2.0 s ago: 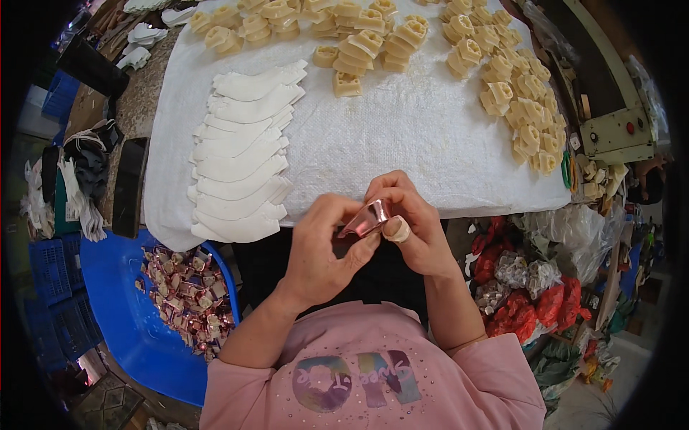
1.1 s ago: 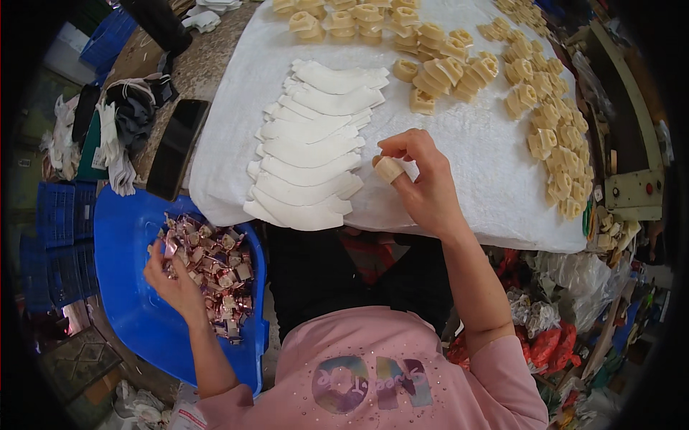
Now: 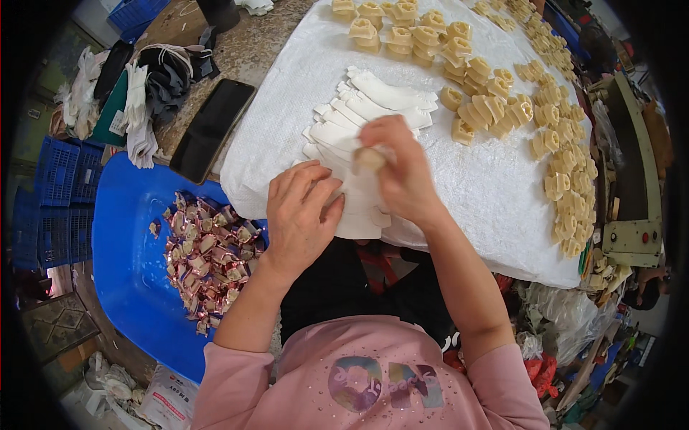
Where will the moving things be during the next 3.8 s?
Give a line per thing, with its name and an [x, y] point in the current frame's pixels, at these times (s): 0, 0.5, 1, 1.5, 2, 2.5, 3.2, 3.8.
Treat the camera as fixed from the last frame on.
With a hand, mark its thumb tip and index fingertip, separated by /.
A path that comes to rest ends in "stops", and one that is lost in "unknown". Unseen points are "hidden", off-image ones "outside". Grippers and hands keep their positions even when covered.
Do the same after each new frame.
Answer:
beige plastic heel block: [490, 106] [490, 106] [486, 105] [502, 126] [487, 171] [508, 174] [502, 215] [485, 258]
beige plastic heel block: [480, 112] [480, 112] [478, 110] [497, 128] [486, 180] [503, 175] [506, 195] [506, 195]
beige plastic heel block: [472, 117] [472, 117] [462, 115] [475, 129] [460, 184] [467, 177] [476, 176] [487, 176]
curved white-backed metallic pink strip: [350, 172] [456, 223] [433, 212] [431, 208] [465, 155] [472, 173] [467, 178] [437, 221]
left hand: [332, 200]/[336, 184] [421, 236]/[426, 212] [433, 211]/[439, 209] [430, 205]/[436, 203] [449, 157]/[460, 150] [471, 174]/[475, 157] [473, 177]/[473, 159] [427, 214]/[443, 207]
right hand: [370, 160]/[363, 144] [447, 226]/[458, 217] [462, 119]/[492, 97] [472, 143]/[505, 126] [464, 181]/[486, 165] [501, 178]/[508, 172] [502, 230]/[513, 204] [470, 260]/[497, 243]

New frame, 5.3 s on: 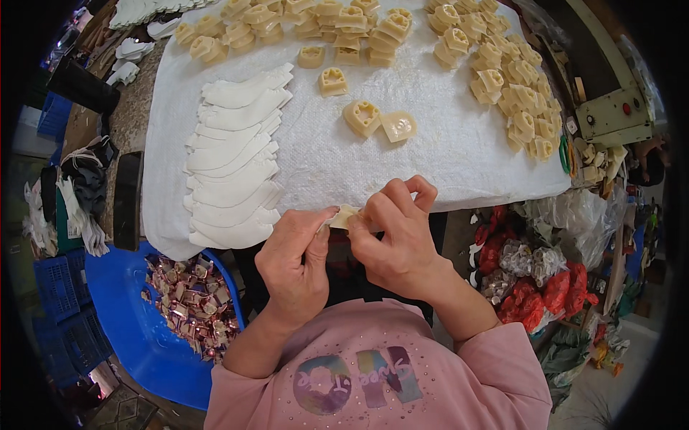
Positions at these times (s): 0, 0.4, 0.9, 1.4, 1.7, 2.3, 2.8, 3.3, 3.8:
beige plastic heel block: [344, 217] [349, 223] [352, 236] [313, 211] [345, 238] [356, 229] [361, 250] [347, 226] [363, 220]
curved white-backed metallic pink strip: [331, 219] [341, 224] [347, 235] [331, 196] [364, 219] [357, 223] [371, 251] [357, 228] [360, 222]
left hand: [325, 225]/[330, 210] [336, 236]/[336, 214] [357, 235]/[345, 231] [314, 232]/[312, 228] [342, 249]/[338, 248] [351, 246]/[354, 244] [354, 251]/[348, 257] [350, 230]/[340, 217] [355, 229]/[350, 221]
right hand: [358, 241]/[357, 235] [363, 234]/[356, 224] [370, 249]/[359, 245] [350, 256]/[353, 233] [376, 229]/[366, 220] [378, 230]/[360, 219] [365, 247]/[353, 222] [371, 221]/[360, 194] [364, 223]/[365, 212]

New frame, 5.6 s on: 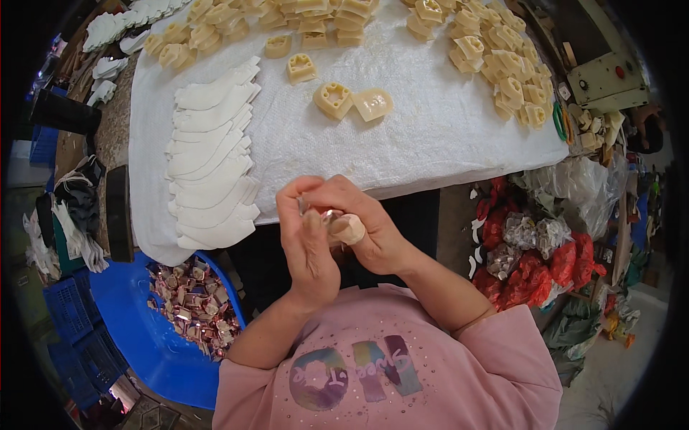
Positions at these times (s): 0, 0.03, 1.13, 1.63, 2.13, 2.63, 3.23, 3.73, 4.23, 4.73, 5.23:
beige plastic heel block: [328, 220] [327, 221] [343, 207] [341, 219] [346, 219] [339, 213] [322, 214] [159, 297] hidden hidden hidden
curved white-backed metallic pink strip: [326, 218] [325, 219] [343, 207] [337, 233] [348, 232] [336, 200] [321, 212] [159, 297] hidden hidden hidden
left hand: [309, 218]/[315, 180] [306, 213]/[311, 178] [357, 229]/[321, 167] [347, 229]/[338, 194] [364, 222]/[339, 201] [353, 210]/[324, 200] [328, 236]/[313, 231] [173, 298]/[153, 291] [215, 232]/[207, 220] [216, 221]/[208, 214] [216, 222]/[207, 218]
right hand: [329, 227]/[309, 209] [331, 227]/[308, 205] [346, 208]/[346, 186] [346, 203]/[352, 200] [355, 190]/[343, 193] [347, 194]/[332, 180] [321, 239]/[326, 206] [273, 224]/[251, 208] [244, 173]/[225, 167] [234, 180]/[214, 180] [224, 176]/[201, 179]

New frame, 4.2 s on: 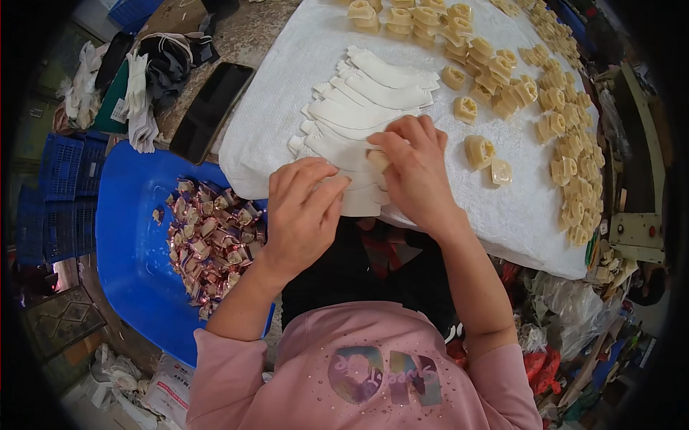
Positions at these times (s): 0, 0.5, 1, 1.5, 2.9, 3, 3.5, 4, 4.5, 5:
beige plastic heel block: [501, 172] [501, 172] [501, 172] hidden [483, 236] [470, 238] [465, 235] [452, 219] [454, 218] [448, 237]
curved white-backed metallic pink strip: hidden hidden [343, 166] [479, 194] [437, 205] [438, 209] [431, 216] [431, 215] [439, 218] [438, 235]
left hand: [327, 192]/[336, 178] [327, 182]/[332, 172] [327, 183]/[329, 175] [344, 197]/[351, 167] [425, 204]/[445, 197] [430, 212]/[450, 207] [434, 224]/[445, 214] [428, 216]/[433, 208] [437, 232]/[438, 209] [451, 236]/[442, 231]
right hand: [386, 160]/[374, 143] [367, 158]/[352, 146] [355, 148]/[333, 135] [487, 178]/[507, 158] [473, 236]/[499, 227] [463, 235]/[486, 231] [454, 230]/[481, 221] [451, 238]/[459, 228] [448, 232]/[454, 225] [442, 256]/[445, 244]

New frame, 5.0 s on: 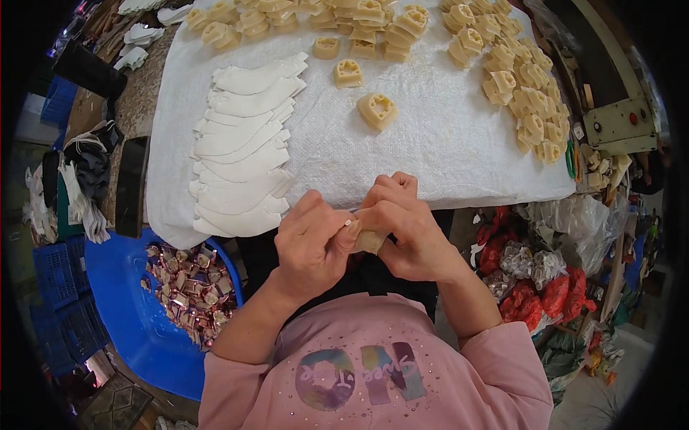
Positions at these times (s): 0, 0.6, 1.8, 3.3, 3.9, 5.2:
beige plastic heel block: [356, 224] [320, 205] [365, 238] [364, 219] [354, 234] [348, 217]
curved white-backed metallic pink strip: [350, 224] [332, 183] [375, 240] [364, 212] [350, 221] [337, 215]
left hand: [361, 221]/[351, 219] [319, 221]/[314, 219] [347, 240]/[341, 248] [362, 240]/[362, 237] [346, 233]/[352, 191] [333, 225]/[332, 160]
right hand: [371, 240]/[360, 230] [373, 236]/[374, 215] [377, 230]/[363, 198] [372, 237]/[361, 197] [367, 233]/[358, 206] [373, 220]/[367, 180]

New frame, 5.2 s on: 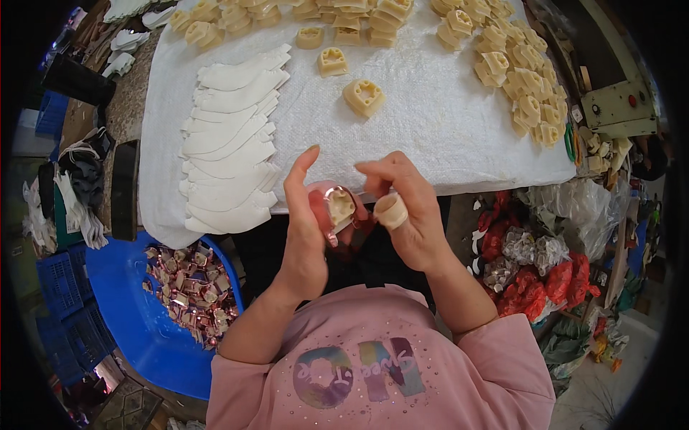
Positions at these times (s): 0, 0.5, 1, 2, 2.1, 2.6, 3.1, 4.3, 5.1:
beige plastic heel block: [336, 209] [353, 217] [352, 228] [338, 216] [346, 223] [263, 225] [166, 287] hidden hidden
curved white-backed metallic pink strip: [322, 206] [349, 230] [354, 236] [348, 208] [348, 221] [262, 221] [166, 287] hidden hidden
curved white-backed metallic pink strip: hidden hidden hidden hidden hidden hidden hidden [184, 156] [291, 155]
left hand: [315, 217]/[316, 150] [349, 233]/[342, 191] [364, 233]/[347, 208] [358, 227]/[337, 201] [352, 239]/[346, 214] [256, 241]/[246, 232] [169, 277]/[157, 267] [246, 222]/[245, 206] [264, 158]/[286, 131]
right hand: [360, 210]/[353, 169] [371, 187]/[363, 192] [374, 200]/[361, 201] [378, 210]/[345, 186] [371, 229]/[340, 201] [305, 211]/[296, 188] [285, 164]/[272, 154] [221, 127]/[236, 69] [398, 115]/[371, 91]

